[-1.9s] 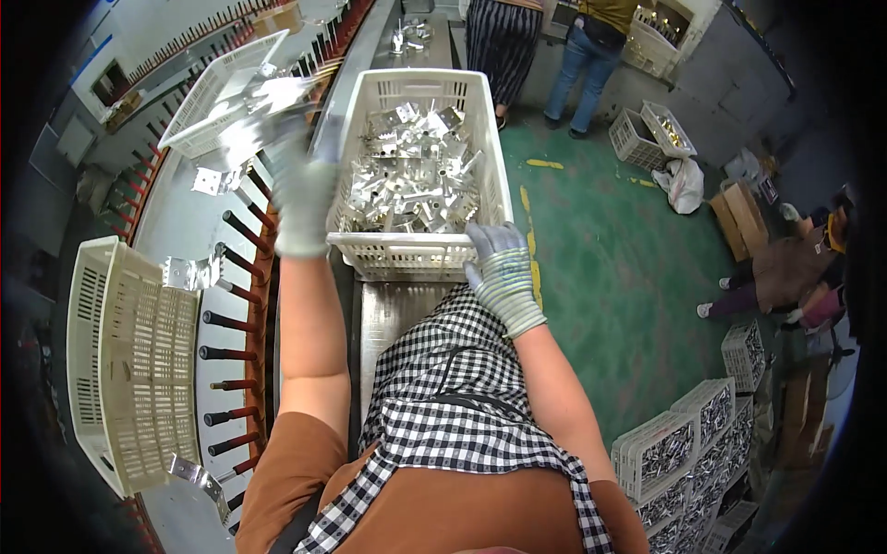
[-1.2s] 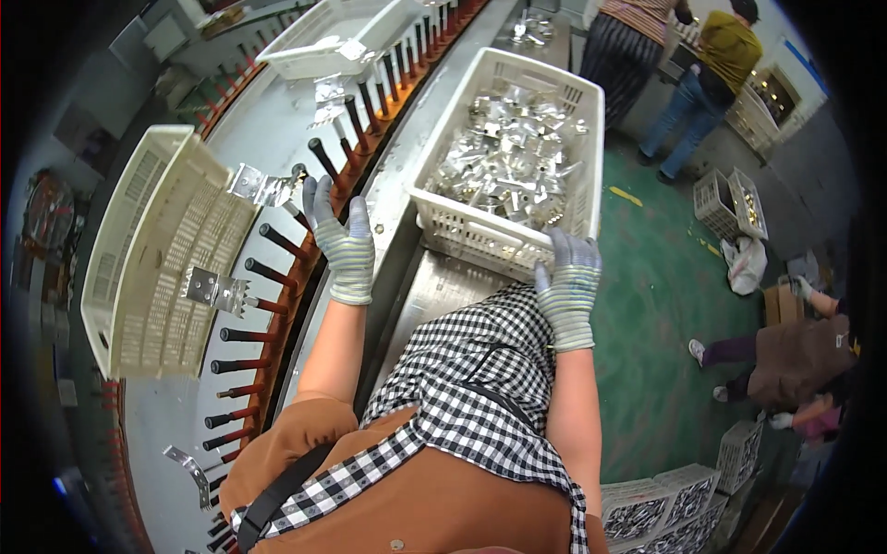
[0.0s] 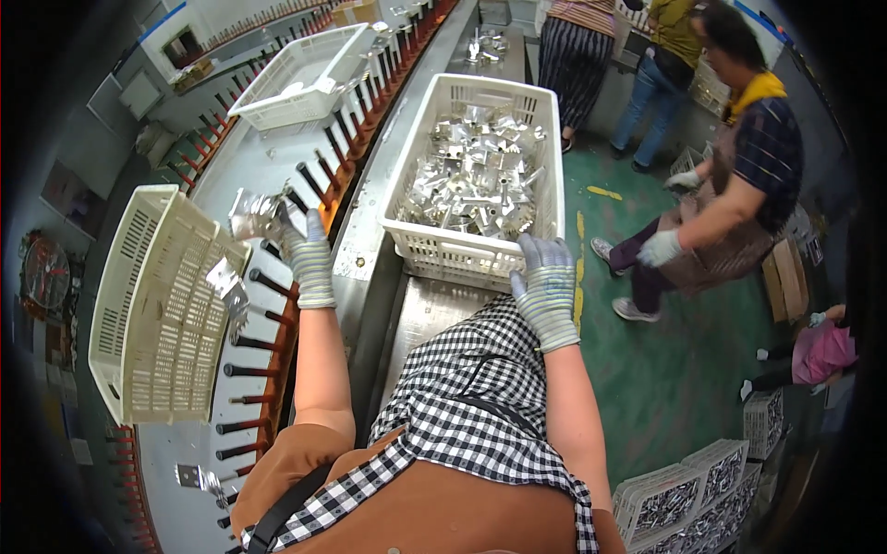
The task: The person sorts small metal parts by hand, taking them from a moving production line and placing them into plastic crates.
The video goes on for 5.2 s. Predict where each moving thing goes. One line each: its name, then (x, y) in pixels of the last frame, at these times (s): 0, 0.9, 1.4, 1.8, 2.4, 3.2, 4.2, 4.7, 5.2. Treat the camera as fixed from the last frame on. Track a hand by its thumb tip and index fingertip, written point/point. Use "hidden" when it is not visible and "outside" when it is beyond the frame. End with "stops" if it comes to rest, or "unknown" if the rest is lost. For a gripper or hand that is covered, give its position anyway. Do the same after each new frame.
bunch of shiny metal brackets: hidden hidden (206, 479) (206, 479) (256, 232) (300, 163) (304, 159) hidden hidden
left hand: (312, 213)/(279, 207) (445, 187)/(430, 161) (329, 234)/(303, 218) (325, 218)/(298, 204) (295, 230)/(271, 222) (361, 179)/(333, 159) (307, 152)/(325, 130) (388, 230)/(368, 205) (312, 233)/(282, 220)

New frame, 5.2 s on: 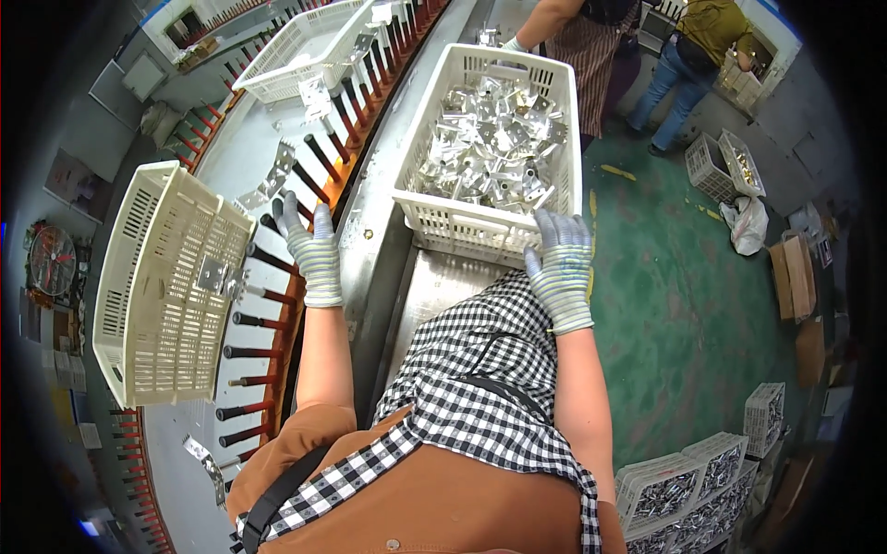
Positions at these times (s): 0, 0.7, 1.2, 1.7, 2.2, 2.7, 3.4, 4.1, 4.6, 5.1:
bunch of shiny metal brackets: (220, 277) (245, 233) (278, 205) (258, 221) (266, 199) hidden hidden hidden hidden hidden
bunch of shiny metal brackets: hidden hidden hidden hidden (212, 391) (212, 391) (219, 251) (289, 184) (220, 228) hidden
left hand: (320, 204)/(290, 192) (303, 214)/(264, 200) (354, 198)/(317, 181) (310, 197)/(276, 196) (331, 183)/(304, 169) (382, 203)/(353, 177) (263, 225)/(238, 213) (345, 176)/(315, 173) (267, 203)/(239, 198) (456, 167)/(455, 149)

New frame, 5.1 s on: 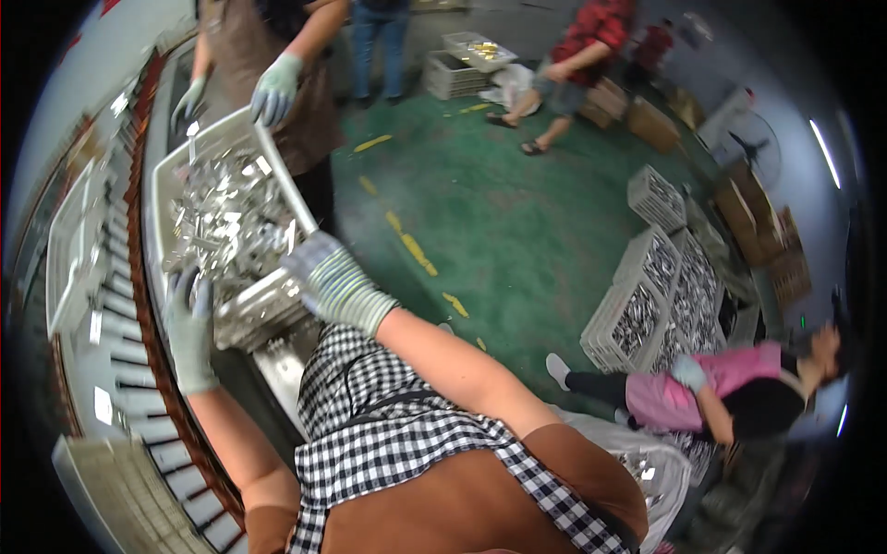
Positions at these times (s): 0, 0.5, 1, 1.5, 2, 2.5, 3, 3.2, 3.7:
bunch of shiny metal brackets: hidden hidden (174, 515) (153, 502) (126, 386) (87, 385) hidden hidden hidden
bunch of shiny metal brackets: hidden hidden hidden hidden hidden hidden (126, 420) (108, 355) (117, 334)
left hand: (204, 282)/(197, 265) (162, 358)/(143, 349) (175, 390)/(148, 400) (155, 452)/(132, 449) (143, 348)/(122, 363) (102, 361)/(90, 359) (172, 306)/(143, 311) (141, 335)/(126, 346) (151, 312)/(136, 305)
right hand: (306, 293)/(287, 264) (308, 286)/(291, 257) (320, 283)/(296, 250) unknown

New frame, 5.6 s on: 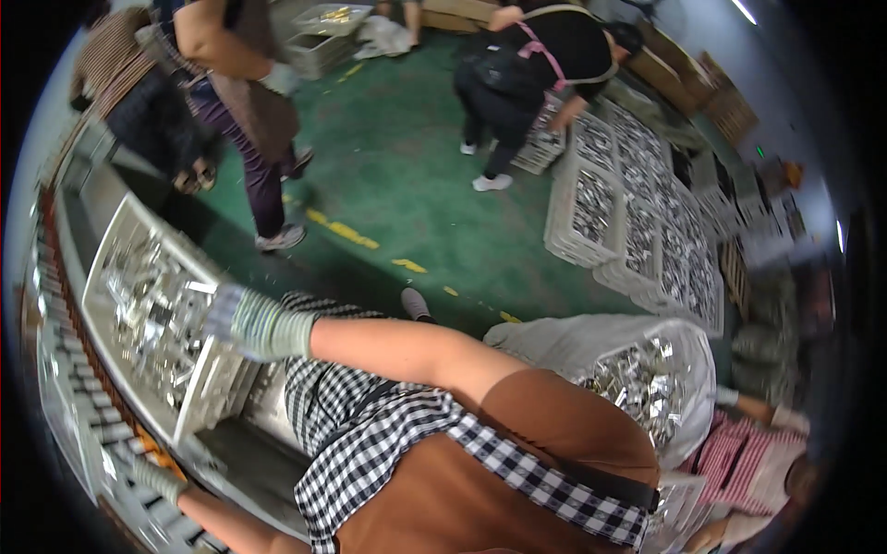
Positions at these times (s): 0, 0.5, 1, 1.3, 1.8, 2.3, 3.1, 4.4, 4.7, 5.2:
bunch of shiny metal brackets: (116, 464) (115, 509) hidden hidden hidden hidden hidden hidden hidden hidden
bunch of shiny metal brackets: hidden hidden (115, 485) (115, 485) (126, 487) (100, 475) (128, 469) hidden hidden hidden
left hand: (123, 462)/(124, 443) (108, 479)/(101, 487) (166, 387)/(154, 372) (162, 443)/(144, 442) (142, 454)/(132, 469) (117, 459)/(108, 460) (138, 464)/(126, 465) (155, 401)/(139, 396) (140, 406)/(120, 409) (180, 484)/(174, 505)
right hand: (237, 355)/(205, 329) (240, 350)/(208, 325) (246, 339)/(217, 322) (250, 335)/(214, 321) (249, 334)/(213, 320) (233, 352)/(207, 334) (244, 340)/(215, 326) (250, 335)/(214, 319) stops

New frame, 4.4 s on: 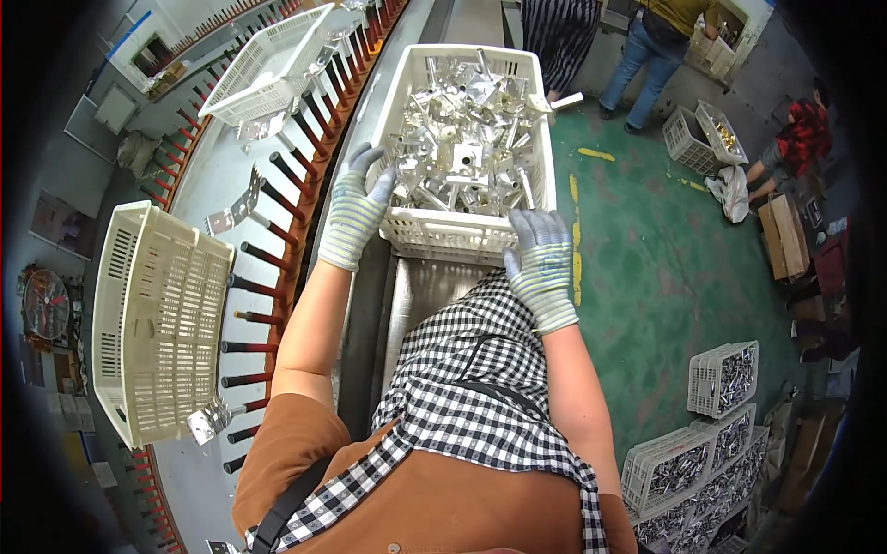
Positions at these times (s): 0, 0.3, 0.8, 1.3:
bent shiny metal bracket: hidden (212, 450) (212, 450) (253, 171)
left hand: (390, 171)/(379, 149) (372, 155)/(351, 129) (297, 222)/(264, 219) (303, 184)/(276, 164)

